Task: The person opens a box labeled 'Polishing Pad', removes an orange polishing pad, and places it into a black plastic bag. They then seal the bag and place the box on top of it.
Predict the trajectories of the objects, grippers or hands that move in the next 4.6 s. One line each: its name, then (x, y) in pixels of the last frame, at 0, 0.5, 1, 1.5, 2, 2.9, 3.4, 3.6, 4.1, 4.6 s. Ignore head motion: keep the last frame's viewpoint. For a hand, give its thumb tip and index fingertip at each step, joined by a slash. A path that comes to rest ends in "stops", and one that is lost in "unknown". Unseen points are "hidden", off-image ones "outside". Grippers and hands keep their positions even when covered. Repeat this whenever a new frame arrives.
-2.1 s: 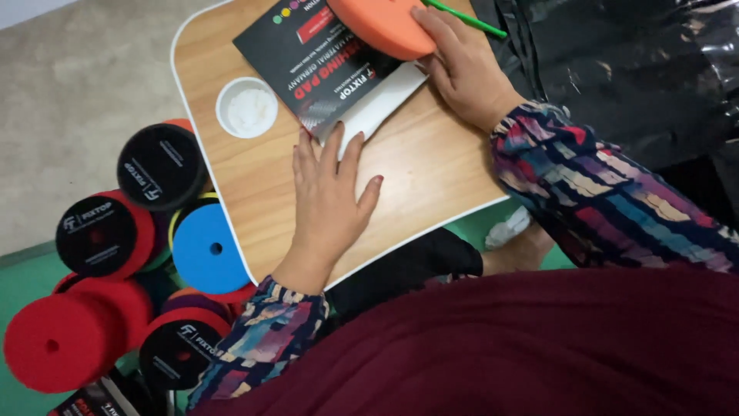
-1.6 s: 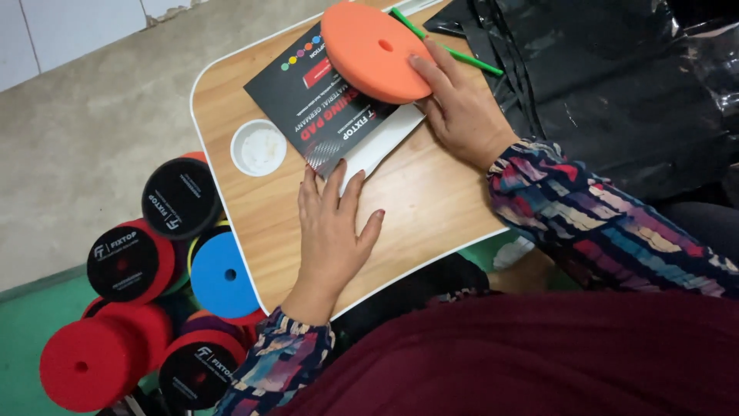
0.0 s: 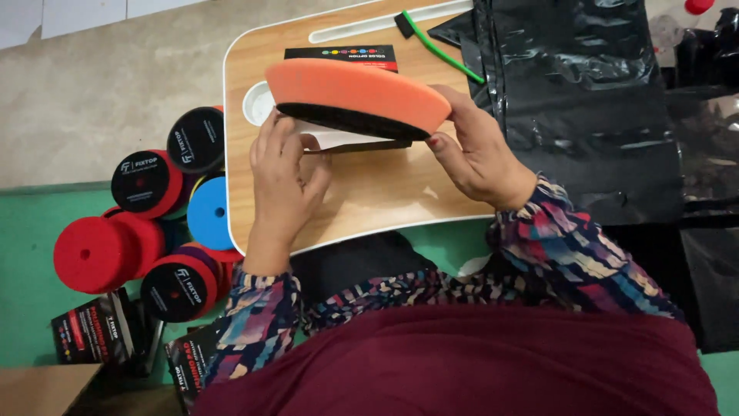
orange polishing pad: (358, 99) (373, 103) (362, 77) (368, 64) (361, 51) hidden hidden hidden hidden hidden
black Fixtop polishing pad box: (343, 92) (364, 149) (368, 158) (381, 153) (377, 141) (374, 133) (356, 98) (360, 81) stops
left hand: (326, 155)/(313, 150) (325, 156)/(317, 152) (323, 151)/(296, 145) (337, 145)/(305, 131) (316, 120)/(293, 110) (319, 126)/(302, 106) (350, 153)/(333, 149) (360, 166)/(341, 152) (348, 154)/(334, 122) (348, 153)/(333, 122)
right hand: (435, 134)/(424, 90) (467, 143)/(453, 66) (447, 94)/(434, 4) (408, 77)/outside (409, 84)/outside (413, 124)/(414, 60) (409, 133)/(421, 129) (404, 155)/(413, 134) (405, 142)/(402, 111) (433, 124)/(408, 105)

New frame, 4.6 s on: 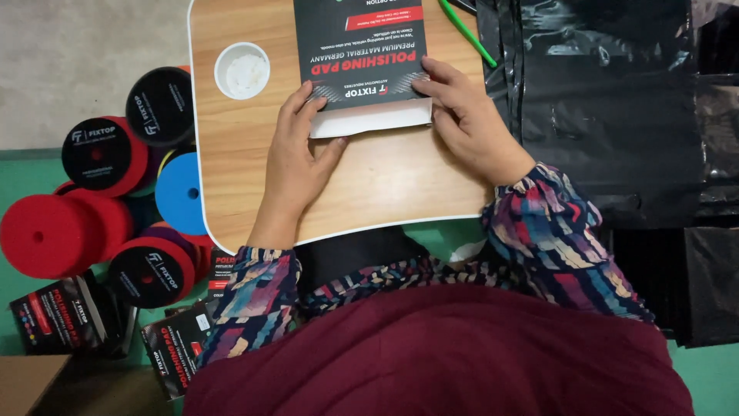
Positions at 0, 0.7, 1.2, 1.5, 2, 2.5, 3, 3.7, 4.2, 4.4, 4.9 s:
left hand: (342, 138)/(325, 101) (341, 138)/(324, 100) (334, 127)/(323, 101) (331, 118)/(324, 101) (333, 124)/(324, 101) (334, 124)/(324, 102) (333, 127)/(326, 103) (347, 125)/(326, 90) (352, 122)/(337, 92) (351, 119)/(336, 92) (357, 122)/(338, 102)
right hand: (442, 108)/(415, 83) (424, 101)/(420, 91) (440, 102)/(419, 92) (420, 106)/(417, 92) (417, 117)/(408, 104) (413, 120)/(405, 102) (406, 122)/(402, 111) (411, 109)/(404, 89) (413, 104)/(406, 79) (412, 100)/(406, 79) (406, 109)/(407, 81)

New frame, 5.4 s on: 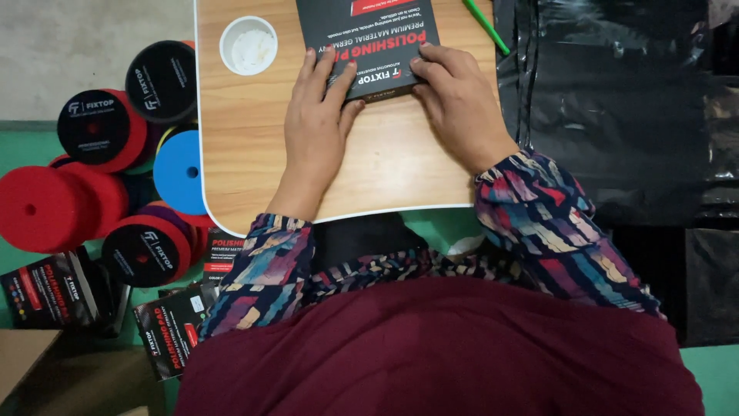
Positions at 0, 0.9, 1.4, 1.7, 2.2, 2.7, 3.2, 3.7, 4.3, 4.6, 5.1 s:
black Fixtop polishing pad box: (367, 32) (415, 102) (422, 110) (419, 110) (419, 110) (419, 110) (413, 104) (403, 130) (512, 67) (595, 20) (591, 32)
black plastic bag with handle cutout: (621, 81) (624, 83) (625, 75) (622, 70) (629, 48) (442, 94) (313, 96) (282, 83) (273, 67) (296, 75) (306, 66)
left hand: (359, 98)/(351, 67) (391, 171)/(388, 141) (399, 186)/(388, 139) (395, 186)/(386, 140) (397, 192)/(387, 144) (348, 95)/(326, 57) (212, 68)/(171, 28) (332, 99)/(318, 65) (337, 81)/(313, 48) (355, 90)/(338, 64) (378, 143)/(368, 142)
right hand: (417, 87)/(416, 64) (555, 44)/(559, 38) (557, 44)/(568, 41) (566, 40)/(574, 38) (588, 26)/(589, 29) (370, 128)/(375, 123) (463, 72)/(464, 38) (435, 101)/(452, 53) (601, 45)/(612, 14) (676, 39)/(687, 25) (444, 126)/(438, 113)

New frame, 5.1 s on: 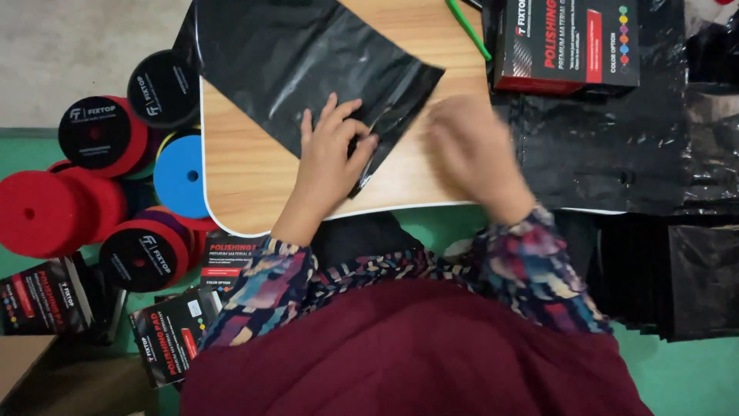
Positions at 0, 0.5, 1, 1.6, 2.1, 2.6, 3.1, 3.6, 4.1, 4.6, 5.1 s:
black plastic bag with handle cutout: (306, 67) (307, 64) (301, 63) (303, 54) (304, 63) (309, 61) (310, 68) (314, 74) (347, 82) (337, 84) (335, 73)
left hand: (374, 142)/(365, 141) (360, 123)/(360, 131) (341, 115)/(344, 119) (308, 107)/(314, 108) (330, 145)/(327, 138) (353, 145)/(352, 136) (357, 144)/(356, 141) (353, 168)/(352, 159) (369, 159)/(368, 124) (313, 94)/(277, 62) (388, 202)/(395, 136)
right hand: (437, 124)/(431, 111) (379, 166)/(385, 130) (364, 170)/(372, 116) (361, 155)/(365, 110) (377, 144)/(381, 122) (368, 182)/(360, 157) (363, 182)/(365, 170) (376, 156)/(385, 159) (382, 163)/(398, 168) (383, 179)/(399, 168) (394, 167)/(409, 162)

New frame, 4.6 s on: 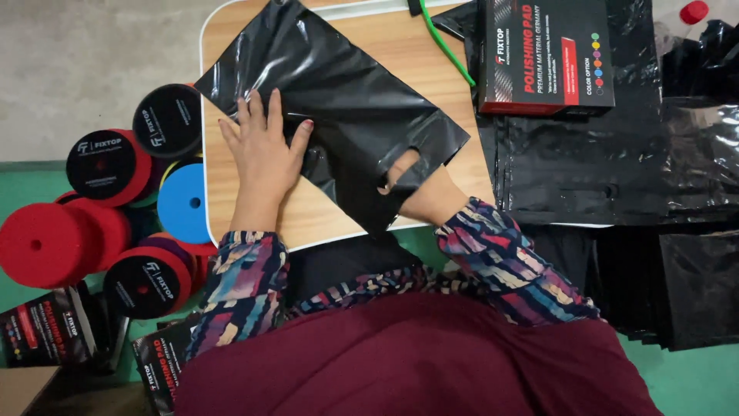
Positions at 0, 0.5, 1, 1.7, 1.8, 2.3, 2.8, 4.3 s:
black Fixtop polishing pad box: (547, 55) (547, 55) (547, 55) (547, 55) (547, 55) (547, 55) (546, 53) (438, 94)
black plastic bag with handle cutout: (333, 113) (331, 104) (330, 97) (336, 92) (335, 86) (340, 71) (161, 74) (272, 113)
left hand: (310, 123)/(276, 94) (385, 223)/(389, 161) (367, 201)/(380, 173) (356, 176)/(361, 179) (344, 167)/(352, 158) (323, 154)/(320, 125) (128, 129)/(80, 76) (375, 144)/(360, 131)
right hand: (380, 200)/(395, 189) (391, 188)/(405, 183) (382, 186)/(395, 185) (367, 178)/(376, 177) (362, 179)/(363, 165) (553, 218)/(582, 225) (575, 81)/(624, 48) (487, 106)/(501, 65)

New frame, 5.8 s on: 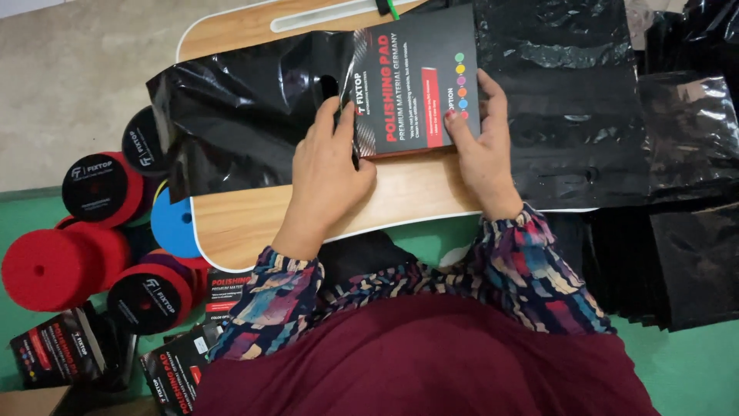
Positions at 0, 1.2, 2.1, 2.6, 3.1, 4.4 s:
black Fixtop polishing pad box: (416, 83) (385, 120) (383, 159) (369, 177) (356, 146) (364, 135)
black plastic bag with handle cutout: (254, 113) (256, 124) (266, 88) (259, 95) (277, 59) (309, 39)
left hand: (362, 158)/(350, 106) (339, 92)/(332, 90) (365, 118)/(355, 116) (358, 134)/(351, 133) (286, 161)/(230, 129) (272, 117)/(275, 89)
right hand: (453, 113)/(479, 76) (431, 128)/(451, 91) (415, 141)/(444, 114) (379, 123)/(371, 84) (373, 78)/(366, 60) (388, 78)/(388, 60)

